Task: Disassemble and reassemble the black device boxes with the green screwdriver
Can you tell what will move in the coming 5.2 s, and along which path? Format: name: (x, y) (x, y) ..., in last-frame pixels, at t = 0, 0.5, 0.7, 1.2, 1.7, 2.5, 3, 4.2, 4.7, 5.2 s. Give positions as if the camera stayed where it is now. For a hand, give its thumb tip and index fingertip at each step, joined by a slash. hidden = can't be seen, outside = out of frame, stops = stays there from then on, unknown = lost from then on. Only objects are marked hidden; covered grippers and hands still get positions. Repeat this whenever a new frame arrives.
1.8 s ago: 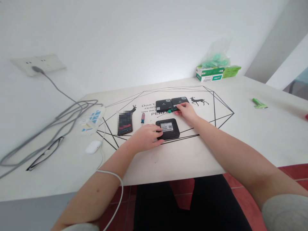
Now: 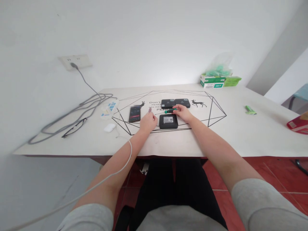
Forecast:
green and black screwdriver: (167, 112) (172, 109) (175, 106) (182, 107) (185, 106) stops
left hand: (154, 116)/(154, 117) (157, 117)/(158, 118) (161, 118)/(161, 119) (168, 129)/(167, 110) (172, 124)/(173, 110) (172, 128)/(174, 114) (172, 128)/(174, 115) (172, 128)/(174, 116) (172, 129)/(173, 115) (173, 131)/(175, 118)
right hand: (172, 112)/(173, 108) (177, 105)/(179, 105) (181, 102)/(182, 103) (186, 99)/(188, 105) (191, 98)/(192, 103) stops

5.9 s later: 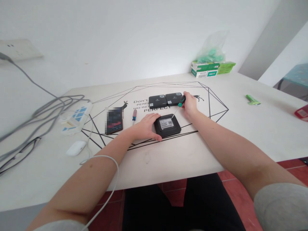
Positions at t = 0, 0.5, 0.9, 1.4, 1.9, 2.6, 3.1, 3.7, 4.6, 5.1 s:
green and black screwdriver: (180, 105) (180, 105) (180, 105) (179, 105) (179, 105) (175, 106) (160, 154) (169, 164) (200, 184) (177, 137)
right hand: (184, 92)/(185, 97) (183, 91)/(185, 97) (183, 92)/(185, 97) (182, 92)/(184, 98) (182, 93)/(184, 98) (172, 90)/(177, 100) (167, 134)/(154, 142) (185, 148)/(155, 159) (204, 147)/(168, 170) (177, 124)/(167, 132)

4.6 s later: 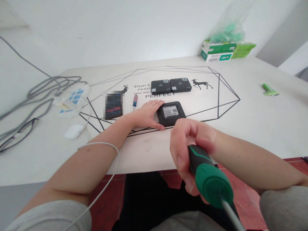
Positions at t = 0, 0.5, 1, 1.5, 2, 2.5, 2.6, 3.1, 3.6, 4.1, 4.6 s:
green and black screwdriver: (213, 184) (183, 126) (167, 100) (178, 92) (170, 95) (161, 92) (164, 93) (166, 101) (163, 100) (160, 103) (163, 101)
right hand: (220, 139)/(172, 163) (184, 111)/(171, 120) (176, 97)/(168, 95) (186, 71)/(179, 85) (165, 73)/(167, 85) (148, 77)/(157, 81) (154, 77)/(161, 82) (155, 91)/(161, 90) (152, 99)/(156, 94) (159, 97)/(153, 88) (156, 97)/(160, 87)

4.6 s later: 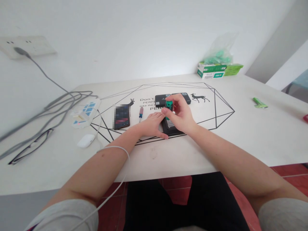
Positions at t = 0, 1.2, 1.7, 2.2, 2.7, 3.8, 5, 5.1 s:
right hand: (163, 110)/(165, 102) (170, 107)/(165, 103) (170, 107)/(160, 102) (164, 111)/(165, 102) (161, 114)/(161, 102) (164, 110)/(166, 102) (171, 108)/(161, 99) (168, 108)/(161, 100)

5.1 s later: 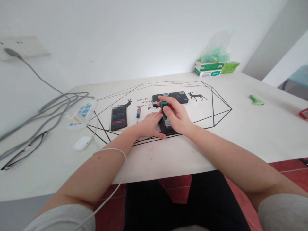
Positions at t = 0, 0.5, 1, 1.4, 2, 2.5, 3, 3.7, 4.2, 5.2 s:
green and black screwdriver: (165, 114) (166, 115) (166, 113) (166, 114) (165, 114) (166, 114) (164, 114) (178, 98) (179, 100) (177, 103)
right hand: (165, 108)/(158, 99) (166, 108)/(163, 101) (160, 111)/(161, 102) (164, 109)/(162, 101) (166, 108)/(161, 100) (168, 106)/(162, 100) (161, 112)/(162, 103) (176, 94)/(177, 85) (172, 97)/(176, 88) (177, 95)/(176, 88)

